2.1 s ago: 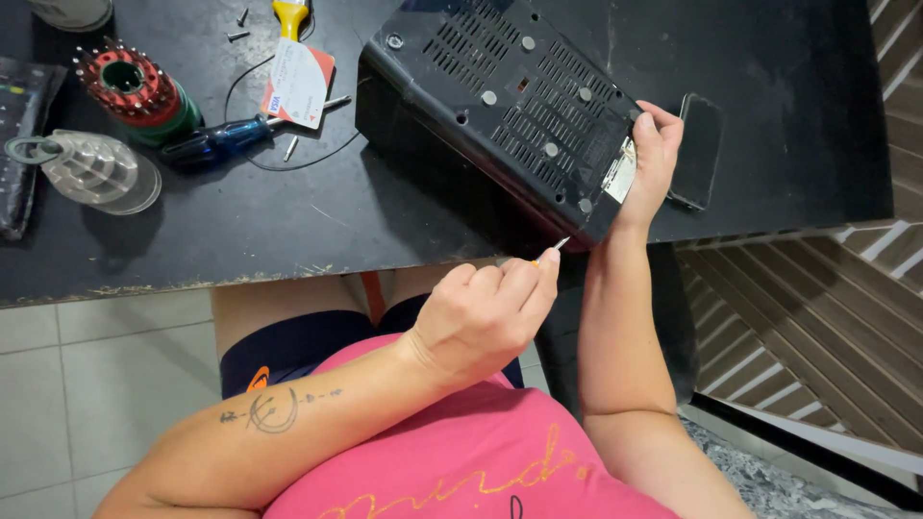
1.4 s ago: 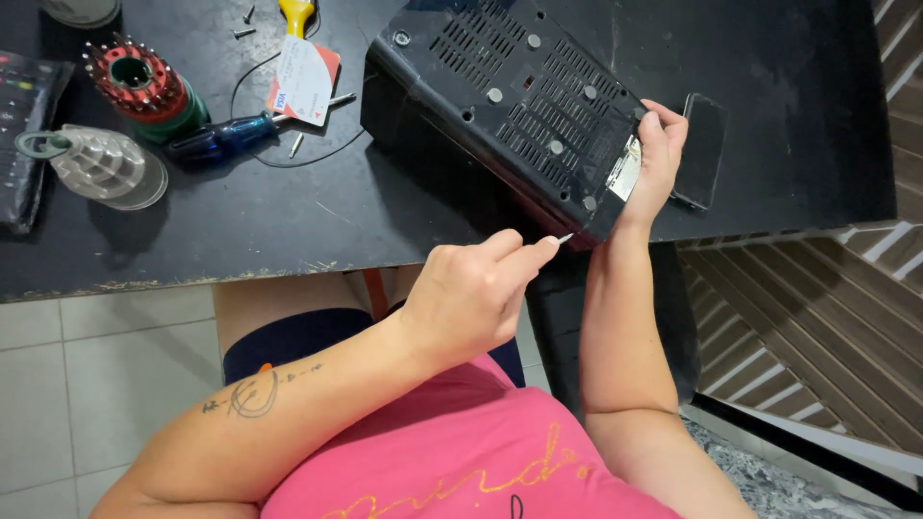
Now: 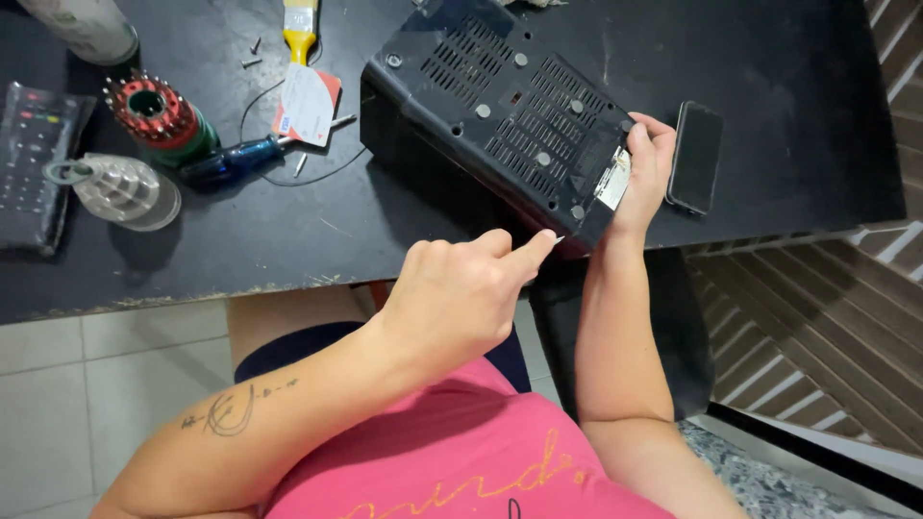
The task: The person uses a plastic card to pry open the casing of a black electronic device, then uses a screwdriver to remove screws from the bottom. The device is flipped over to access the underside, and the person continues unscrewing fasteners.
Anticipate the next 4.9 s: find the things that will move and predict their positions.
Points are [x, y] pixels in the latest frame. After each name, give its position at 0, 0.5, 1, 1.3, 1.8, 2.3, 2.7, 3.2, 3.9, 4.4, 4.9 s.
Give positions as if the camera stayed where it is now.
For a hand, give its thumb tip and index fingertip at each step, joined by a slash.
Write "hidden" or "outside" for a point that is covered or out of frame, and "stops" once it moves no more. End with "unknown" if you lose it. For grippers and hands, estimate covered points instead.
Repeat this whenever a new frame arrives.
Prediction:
small silver and orange screwdriver: [551, 244] [553, 252] [571, 237] [563, 241] [520, 243] [516, 247] [516, 247] [513, 243] [521, 246] stops
left hand: [521, 262]/[553, 235] [536, 282]/[567, 238] [528, 267]/[538, 259] [551, 248]/[563, 231] [513, 256]/[525, 231] [505, 256]/[515, 259] [503, 252]/[514, 260] [503, 252]/[512, 259] [510, 257]/[524, 279] [515, 254]/[526, 279] [517, 258]/[516, 276]
right hand: [638, 129]/[634, 120] [642, 132]/[636, 121] [645, 137]/[639, 127] [646, 134]/[639, 125] [633, 133]/[634, 121] [624, 134]/[632, 119] [622, 136]/[629, 121] [620, 135]/[626, 121] stops

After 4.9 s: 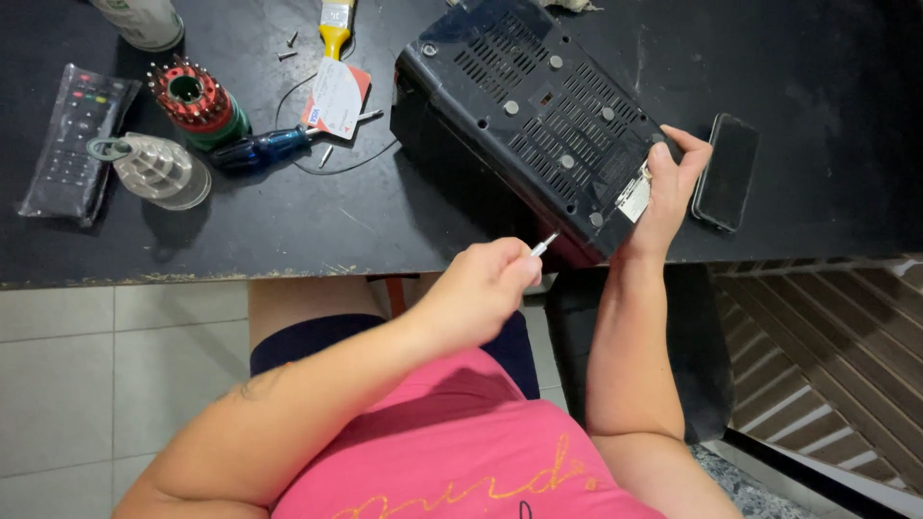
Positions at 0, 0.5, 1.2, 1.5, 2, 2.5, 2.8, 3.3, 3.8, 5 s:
black electronic device: [526, 127] [527, 126] [524, 124] [526, 123] [528, 125] [525, 128] [526, 125] [526, 126] [518, 124] [524, 107]
small silver and orange screwdriver: [538, 249] [536, 252] [534, 249] [539, 247] [537, 270] [552, 264] [557, 260] [545, 260] [488, 222] [454, 141]
left hand: [533, 261]/[531, 279] [533, 264]/[524, 274] [529, 259]/[520, 270] [531, 258]/[537, 282] [533, 282]/[539, 264] [550, 271]/[554, 275] [547, 269]/[560, 288] [540, 278]/[534, 266] [484, 238]/[481, 239] [443, 158]/[448, 149]

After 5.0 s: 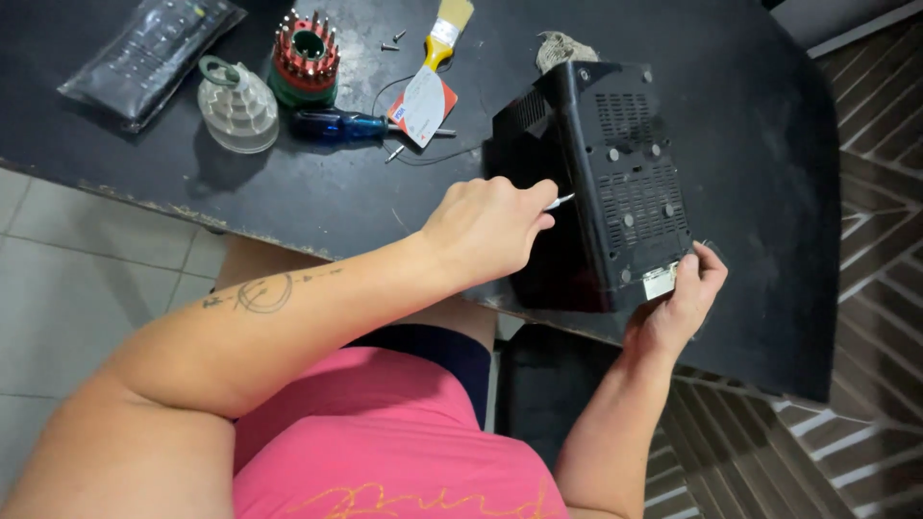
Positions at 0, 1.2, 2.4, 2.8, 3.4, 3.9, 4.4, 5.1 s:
small silver and orange screwdriver: [554, 203] [528, 99] [518, 97] [518, 98] [512, 88] [506, 64] hidden hidden
left hand: [543, 215]/[540, 206] [504, 109]/[509, 133] [483, 116]/[497, 141] [483, 121]/[496, 143] [498, 93]/[493, 116] [489, 70]/[488, 100] [495, 64]/[498, 86] [495, 80]/[501, 84]
right hand: [691, 253]/[695, 244] [622, 85]/[620, 85] [617, 86]/[613, 94] [614, 86]/[612, 94] [614, 87]/[611, 91] [610, 86]/[606, 90] [612, 87]/[606, 89] [615, 82]/[614, 94]

